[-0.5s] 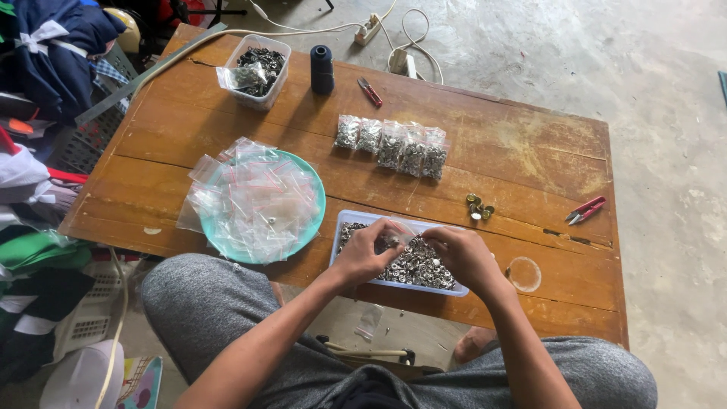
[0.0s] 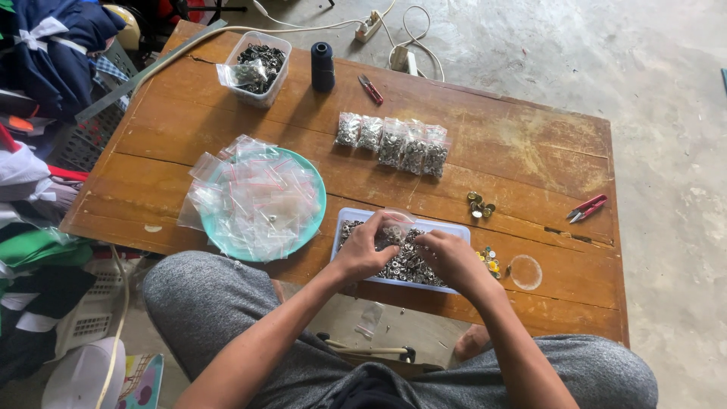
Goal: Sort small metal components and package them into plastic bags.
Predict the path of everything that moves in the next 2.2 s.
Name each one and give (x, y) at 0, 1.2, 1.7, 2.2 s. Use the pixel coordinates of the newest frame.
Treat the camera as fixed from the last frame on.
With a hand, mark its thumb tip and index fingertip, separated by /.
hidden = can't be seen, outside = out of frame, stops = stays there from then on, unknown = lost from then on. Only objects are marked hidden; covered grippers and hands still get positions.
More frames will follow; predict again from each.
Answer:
small clear plastic bag of metal parts: (392, 231) (395, 235) (402, 251) (402, 250)
left hand: (405, 250)/(403, 227) (419, 251)/(401, 236) (414, 267)/(405, 246) (415, 265)/(407, 249)
right hand: (422, 253)/(414, 245) (420, 249)/(415, 242) (422, 246)/(415, 234) (427, 243)/(419, 231)

